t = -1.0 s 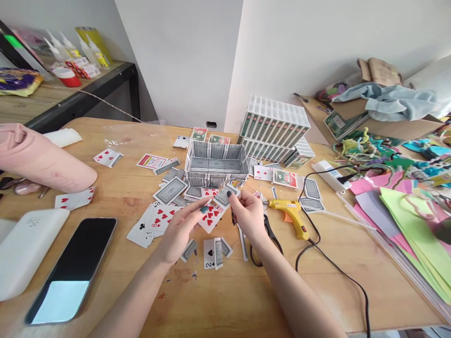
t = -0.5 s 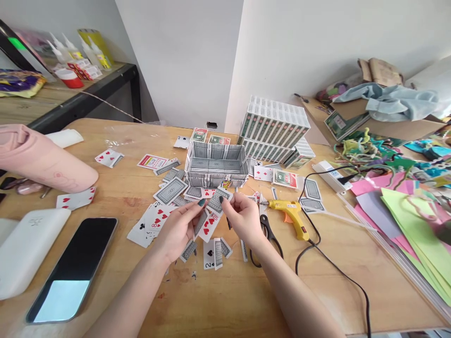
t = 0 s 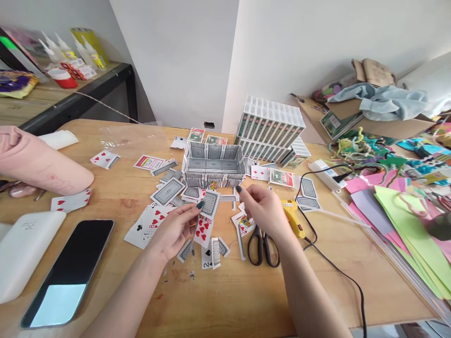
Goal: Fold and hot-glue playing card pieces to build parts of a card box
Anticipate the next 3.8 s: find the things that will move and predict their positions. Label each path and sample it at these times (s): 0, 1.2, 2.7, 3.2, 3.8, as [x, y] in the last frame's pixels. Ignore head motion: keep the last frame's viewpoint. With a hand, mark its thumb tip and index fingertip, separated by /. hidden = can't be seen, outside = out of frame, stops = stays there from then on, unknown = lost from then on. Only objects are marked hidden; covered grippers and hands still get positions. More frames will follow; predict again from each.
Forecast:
folded playing card strip with gray back and red hearts: [207, 216] [195, 207] [185, 201] stops
yellow hot glue gun: [291, 210] [250, 215] [220, 223] [224, 221] [224, 222]
left hand: [202, 210]/[202, 208] [192, 204]/[193, 196] [185, 198]/[181, 192] [182, 201]/[181, 198] [181, 201]/[180, 196]
right hand: [241, 191]/[246, 206] [250, 225]/[257, 219] [233, 222]/[232, 212] [238, 221]/[236, 207] [239, 221]/[237, 206]

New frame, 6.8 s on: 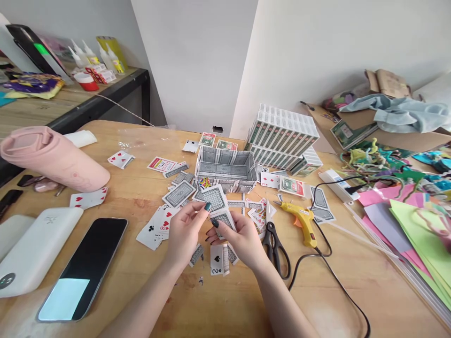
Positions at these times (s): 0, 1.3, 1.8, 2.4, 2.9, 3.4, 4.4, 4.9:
folded playing card strip with gray back and red hearts: [218, 210] [214, 222] [215, 221] [216, 221] [217, 220] [217, 221] [222, 228] [224, 230]
left hand: [209, 209]/[208, 208] [205, 210]/[196, 232] [206, 211]/[195, 232] [208, 213]/[195, 230] [207, 212]/[195, 231] [209, 213]/[196, 233] [216, 216]/[206, 235] [221, 218]/[207, 239]
right hand: [216, 221]/[214, 222] [221, 222]/[218, 232] [223, 219]/[219, 231] [215, 235]/[221, 230] [218, 233]/[220, 228] [218, 232]/[222, 228] [217, 245]/[219, 248] [220, 247]/[220, 250]

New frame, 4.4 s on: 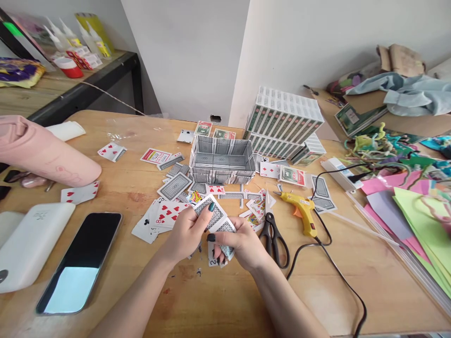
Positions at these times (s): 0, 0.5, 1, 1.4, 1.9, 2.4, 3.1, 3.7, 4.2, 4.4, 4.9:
folded playing card strip with gray back and red hearts: [218, 222] [219, 223] [220, 223] [221, 214] [229, 198] [226, 208] [227, 210] [227, 210] [226, 209] stops
left hand: [211, 209]/[201, 229] [216, 211]/[203, 232] [216, 212]/[204, 233] [208, 203]/[203, 222] [218, 214]/[218, 215] [212, 209]/[217, 202] [214, 211]/[220, 206] [213, 211]/[218, 206] [213, 210]/[217, 205] stops
right hand: [212, 239]/[214, 241] [215, 240]/[215, 243] [213, 240]/[216, 245] [218, 221]/[214, 228] [231, 208]/[229, 210] [234, 205]/[231, 205] [233, 207]/[230, 212] [232, 207]/[228, 212] [230, 207]/[224, 215] [229, 207]/[224, 210] [231, 207]/[228, 210]

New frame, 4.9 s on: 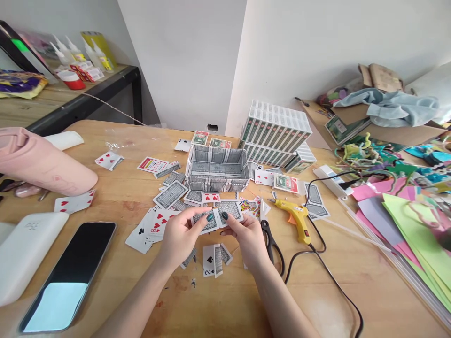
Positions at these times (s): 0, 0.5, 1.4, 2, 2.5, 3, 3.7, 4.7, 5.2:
folded playing card strip with gray back and red hearts: [218, 217] [218, 217] [214, 214] [217, 218] [213, 220] [213, 221] [211, 220] [197, 212] [199, 212]
folded two of spades card piece: [212, 260] [212, 260] [212, 260] [212, 260] [212, 260] [212, 260] [212, 260] [206, 273] [205, 250]
left hand: [208, 217]/[210, 211] [208, 217]/[211, 212] [204, 215]/[205, 209] [209, 219]/[211, 212] [207, 213]/[210, 214] [208, 213]/[211, 214] [207, 214]/[207, 213] [194, 205]/[193, 200] [195, 207]/[194, 199]
right hand: [226, 215]/[223, 219] [225, 216]/[222, 219] [240, 211]/[232, 213] [227, 217]/[224, 217] [223, 220]/[219, 220] [222, 220]/[218, 221] [233, 211]/[232, 215] [224, 255]/[218, 254] [213, 252]/[212, 249]

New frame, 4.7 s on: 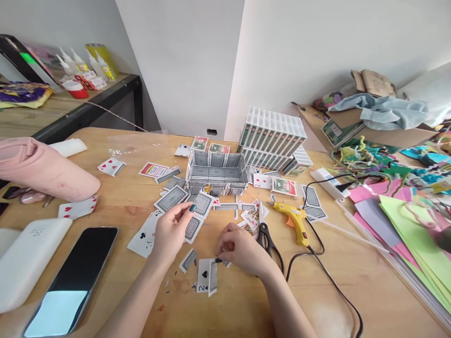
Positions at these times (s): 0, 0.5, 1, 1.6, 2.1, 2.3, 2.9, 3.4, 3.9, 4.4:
folded playing card strip with gray back and red hearts: [197, 216] [199, 216] [201, 221] [206, 230] [205, 235] [205, 236] [200, 249] [198, 244] [201, 245] [204, 249]
folded two of spades card piece: [206, 276] [204, 253] [233, 209] [234, 217] [235, 227] [236, 229] [227, 229] [221, 212] [224, 210] [223, 213]
left hand: [194, 209]/[193, 204] [195, 210]/[194, 203] [198, 215]/[203, 208] [204, 225]/[214, 221] [205, 227]/[215, 224] [205, 227]/[215, 224] [213, 228]/[219, 223] [206, 218]/[209, 212] [214, 219]/[213, 212] [216, 225]/[219, 214]
right hand: [224, 258]/[218, 257] [213, 254]/[212, 252] [238, 216]/[238, 207] [239, 214]/[234, 211] [236, 220]/[233, 221] [238, 222]/[230, 223] [226, 226]/[224, 216] [268, 205]/[265, 205] [266, 225]/[262, 221] [229, 215]/[222, 211]

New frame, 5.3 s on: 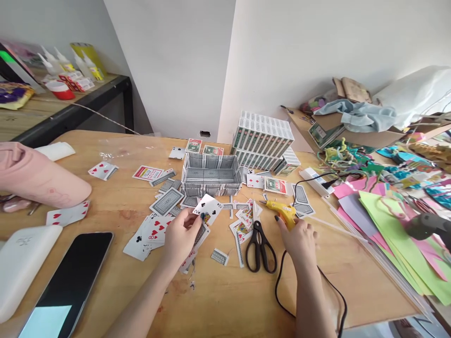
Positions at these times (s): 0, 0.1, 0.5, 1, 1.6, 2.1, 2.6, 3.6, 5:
folded playing card strip with gray back and red hearts: [195, 244] [195, 245] [196, 244] [197, 235] [198, 241] [201, 235] stops
yellow hot glue gun: [284, 211] [284, 210] [291, 205] [271, 204] [259, 204] [232, 206] [229, 207] [229, 206] [253, 200]
folded two of spades card piece: [208, 207] [214, 215] [215, 213] [222, 216] [211, 208] [212, 215] stops
left hand: [202, 218]/[202, 215] [202, 218]/[203, 215] [200, 219]/[206, 213] [210, 223]/[209, 211] [200, 215]/[203, 212] stops
right hand: [281, 217]/[295, 220] [278, 219]/[294, 221] [289, 216]/[298, 218] [263, 220]/[277, 223] [253, 214]/[262, 218] [241, 215]/[243, 209] [240, 216]/[242, 211] [243, 216]/[243, 217] [253, 208]/[262, 207]

